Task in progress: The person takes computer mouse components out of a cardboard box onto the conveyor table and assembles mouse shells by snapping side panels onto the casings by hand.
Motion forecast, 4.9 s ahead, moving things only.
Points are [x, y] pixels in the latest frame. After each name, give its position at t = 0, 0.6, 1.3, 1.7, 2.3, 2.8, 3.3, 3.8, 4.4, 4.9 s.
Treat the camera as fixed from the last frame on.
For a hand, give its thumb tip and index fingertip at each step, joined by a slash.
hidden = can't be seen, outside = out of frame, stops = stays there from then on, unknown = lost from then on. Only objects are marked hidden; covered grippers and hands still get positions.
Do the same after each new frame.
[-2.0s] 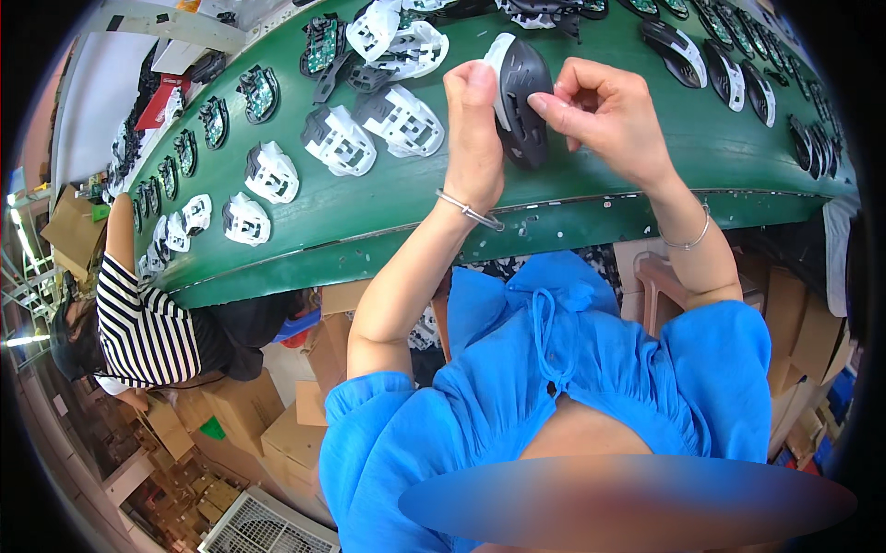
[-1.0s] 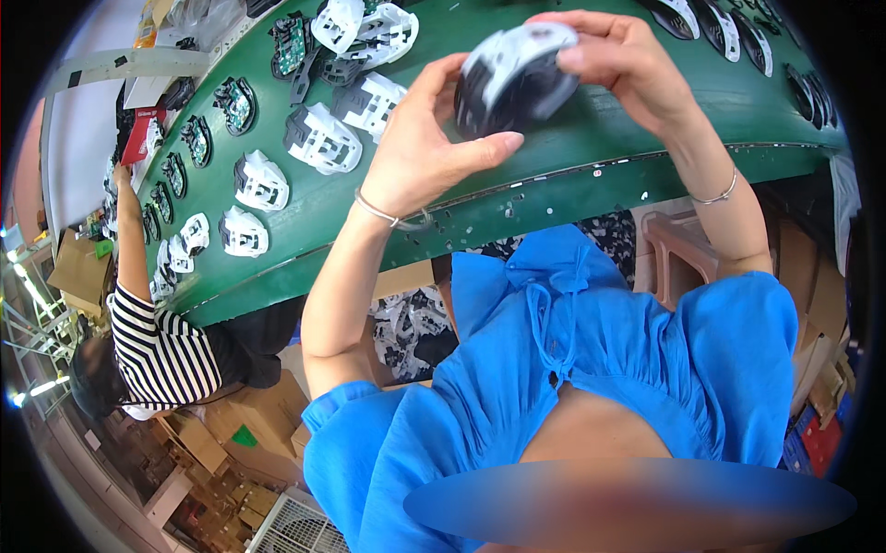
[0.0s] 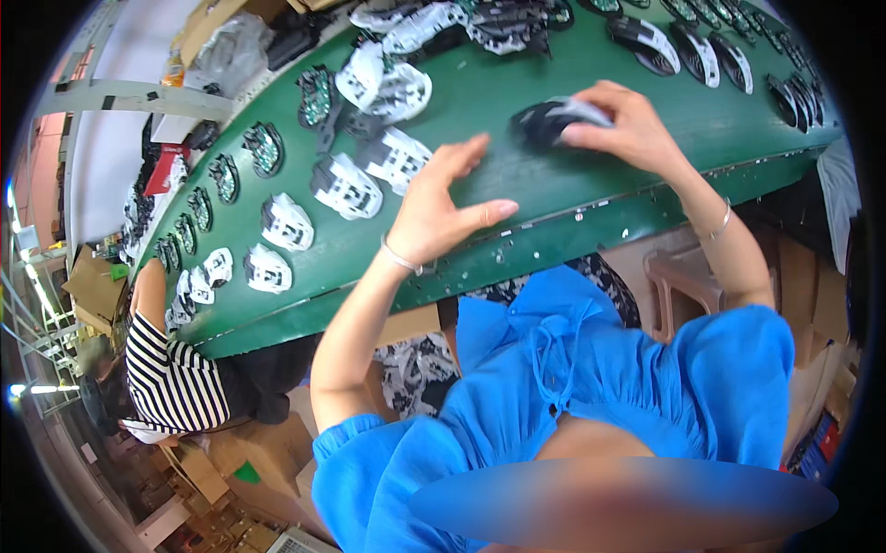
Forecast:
black and white mouse shell: [561, 122] [619, 67] stops
white mouse casing: [360, 76] [360, 76] [360, 76] [360, 76] [360, 76] [360, 76] [360, 76] hidden hidden [219, 146]
white mouse casing: [401, 94] [401, 94] [401, 94] [401, 94] [401, 94] [401, 94] [401, 94] [401, 94] [395, 102] [300, 165]
black side panel: hidden hidden hidden hidden [283, 206] [282, 195] [244, 176] [489, 50] [452, 99] [414, 103]
bunch of mouse casings and panels: [509, 25] [518, 19] [508, 16] [462, 28] [279, 197] [275, 192] [232, 231] [232, 231] [232, 231] hidden
white mouse casing: [422, 28] [422, 28] [445, 10] [344, 23] [210, 201] [214, 177] [202, 194] [191, 213] [191, 213] hidden
left hand: [511, 211]/[487, 149] [478, 97]/[477, 38] [446, 42]/outside [379, 44]/outside [233, 219]/[207, 180] [240, 187]/[204, 150] [204, 169]/[185, 161] [422, 24]/outside [392, 12]/outside [206, 156]/[205, 155]
right hand: [568, 137]/[573, 108] [572, 37]/[506, 4] [554, 37]/[524, 15] [520, 59]/[477, 29] [336, 197]/[292, 212] [320, 192]/[287, 206] [286, 179]/[261, 190] [464, 73]/[497, 64] [425, 116]/[455, 116] [397, 98]/[378, 84]

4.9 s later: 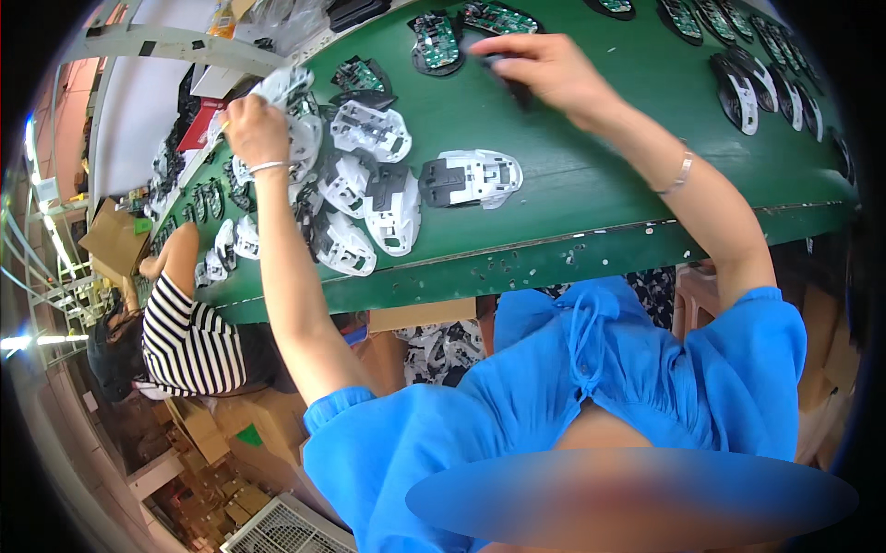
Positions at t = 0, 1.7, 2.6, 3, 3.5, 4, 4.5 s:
white mouse casing: [284, 94] [572, 75] [598, 108] [589, 114] [579, 110] [569, 111] [611, 163]
black side panel: [512, 80] [669, 98] [629, 107] [610, 110] [603, 109] [594, 113] [628, 199]
left hand: [264, 105]/[262, 104] [574, 96]/[532, 57] [550, 69]/[619, 93] [582, 89]/[587, 89] [544, 88]/[591, 92] [590, 134]/[538, 78] [614, 211]/[580, 107]
right hand: [495, 71]/[474, 53] [684, 96]/[681, 110] [635, 121]/[650, 134] [622, 121]/[647, 137] [613, 116]/[638, 133] [598, 137]/[601, 113] [643, 189]/[608, 104]

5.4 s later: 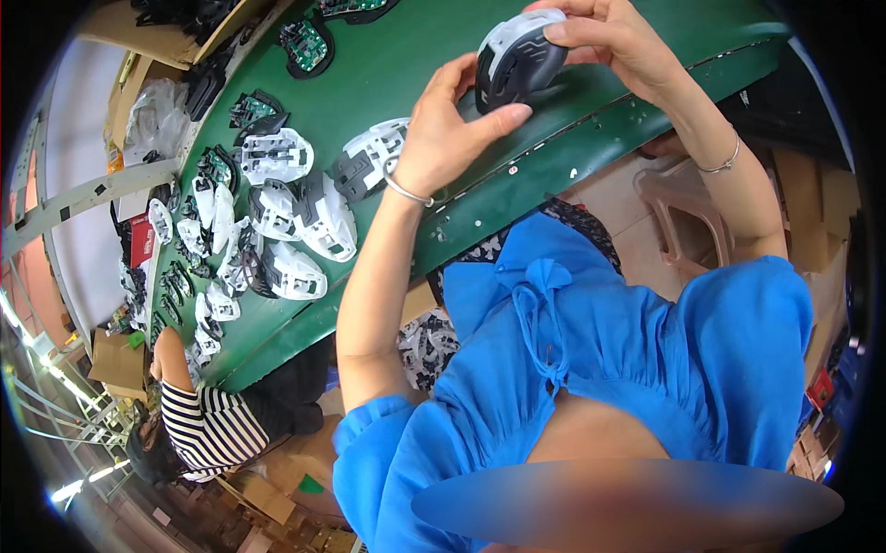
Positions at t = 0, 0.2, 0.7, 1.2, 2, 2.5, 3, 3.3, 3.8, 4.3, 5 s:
white mouse casing: [519, 58] [531, 64] [501, 79] outside outside stops
white mouse casing: [371, 156] [371, 156] [371, 156] [371, 156] [373, 161] [376, 107] [314, 134] [298, 150] [276, 160] [324, 154] [433, 122]
black side panel: [529, 72] [540, 74] [507, 62] hidden hidden hidden hidden hidden hidden hidden hidden
black side panel: hidden hidden hidden hidden [337, 53] [445, 61] [426, 50] [327, 115] [348, 115] [413, 131] [480, 125]
left hand: [525, 113]/[482, 56] [522, 108]/[487, 63] [509, 84]/[487, 57] [233, 196]/[221, 186] [398, 181]/[375, 149] [393, 122]/[360, 98] [288, 107]/[346, 100] [286, 113]/[345, 93] [338, 127]/[328, 108] [417, 136]/[388, 90] [446, 153]/[433, 116]
right hand: [552, 37]/[530, 25] [545, 63]/[527, 33] [523, 66]/[518, 54] outside [331, 39]/[331, 39] [455, 31]/[481, 20] [432, 49]/[448, 47] [333, 109]/[351, 108] [380, 161]/[384, 131] [410, 112]/[384, 68] [480, 129]/[463, 88]

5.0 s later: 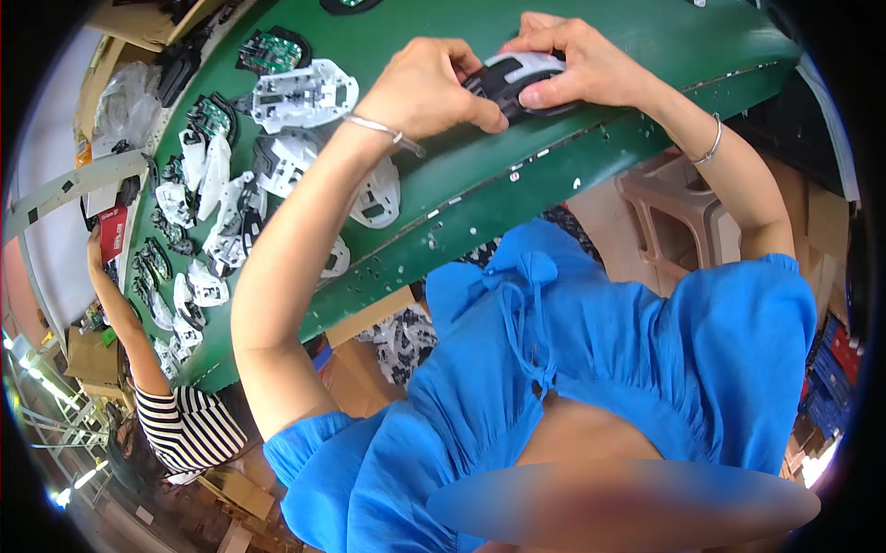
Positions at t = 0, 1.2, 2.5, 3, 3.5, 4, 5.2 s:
white mouse casing: [515, 83] outside stops
white mouse casing: [305, 94] [276, 22] [227, 156] [195, 179] [208, 196] [312, 160] outside
black side panel: hidden [306, 107] [281, 56] [277, 87] [307, 129] [407, 126] hidden
left hand: [489, 123]/[472, 85] [289, 43]/[279, 28] [219, 121]/[261, 86] [212, 126]/[275, 68] [349, 176]/[278, 90] [397, 171]/[378, 66] [193, 132]/[185, 111]
right hand: [528, 103]/[506, 61] [328, 108]/[321, 81] [273, 76]/[303, 23] [275, 106]/[311, 72] [310, 167]/[314, 130] [401, 105]/[364, 46] outside

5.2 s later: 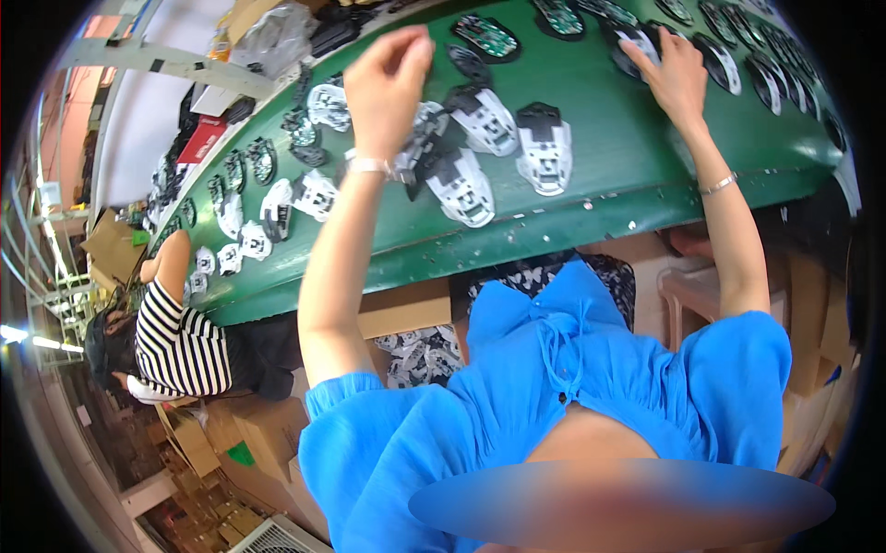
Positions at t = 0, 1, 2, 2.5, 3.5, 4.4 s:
white mouse casing: [544, 148] [476, 153] [486, 164] [499, 142] [473, 134] [486, 154]
black side panel: [469, 64] [473, 82] [525, 125] [560, 110] [432, 147] [462, 173]
left hand: [437, 49]/[428, 35] [482, 188]/[480, 133] [502, 204]/[494, 129] [527, 168]/[477, 125] [455, 119]/[484, 101] [515, 197]/[477, 115]
right hand: [627, 43]/[658, 27] [479, 78]/[492, 57] [546, 118]/[547, 104] [579, 110]/[586, 108] [518, 140]/[538, 147] [524, 170]/[530, 161]

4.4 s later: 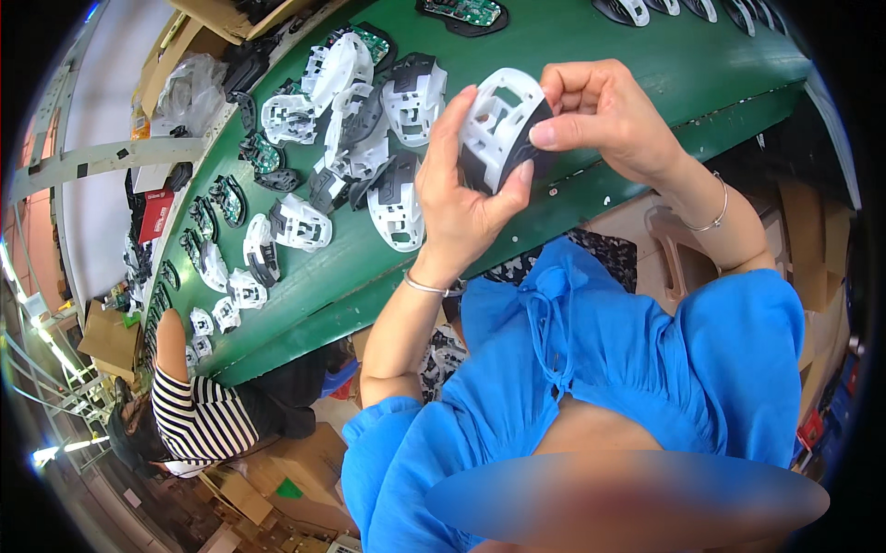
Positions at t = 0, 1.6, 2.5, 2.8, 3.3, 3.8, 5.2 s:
white mouse casing: [504, 127] outside outside outside outside outside hidden
white mouse casing: [414, 100] [416, 107] [471, 73] [388, 49] [378, 112] [432, 189] [163, 255]
black side panel: hidden [374, 106] [560, 12] [518, 2] [473, 58] [435, 154] [498, 99]
left hand: [526, 168]/[466, 88] [487, 132]/[467, 108] [479, 109]/[436, 49] [352, 44]/[391, 20] [383, 123]/[337, 66] [455, 178]/[461, 219] [147, 272]/[151, 264]
right hand: [538, 137]/[539, 126] [428, 81]/[405, 62] [573, 17]/outside [537, 11]/outside [469, 38]/[436, 42] [456, 142]/[444, 155] [492, 79]/[478, 67]

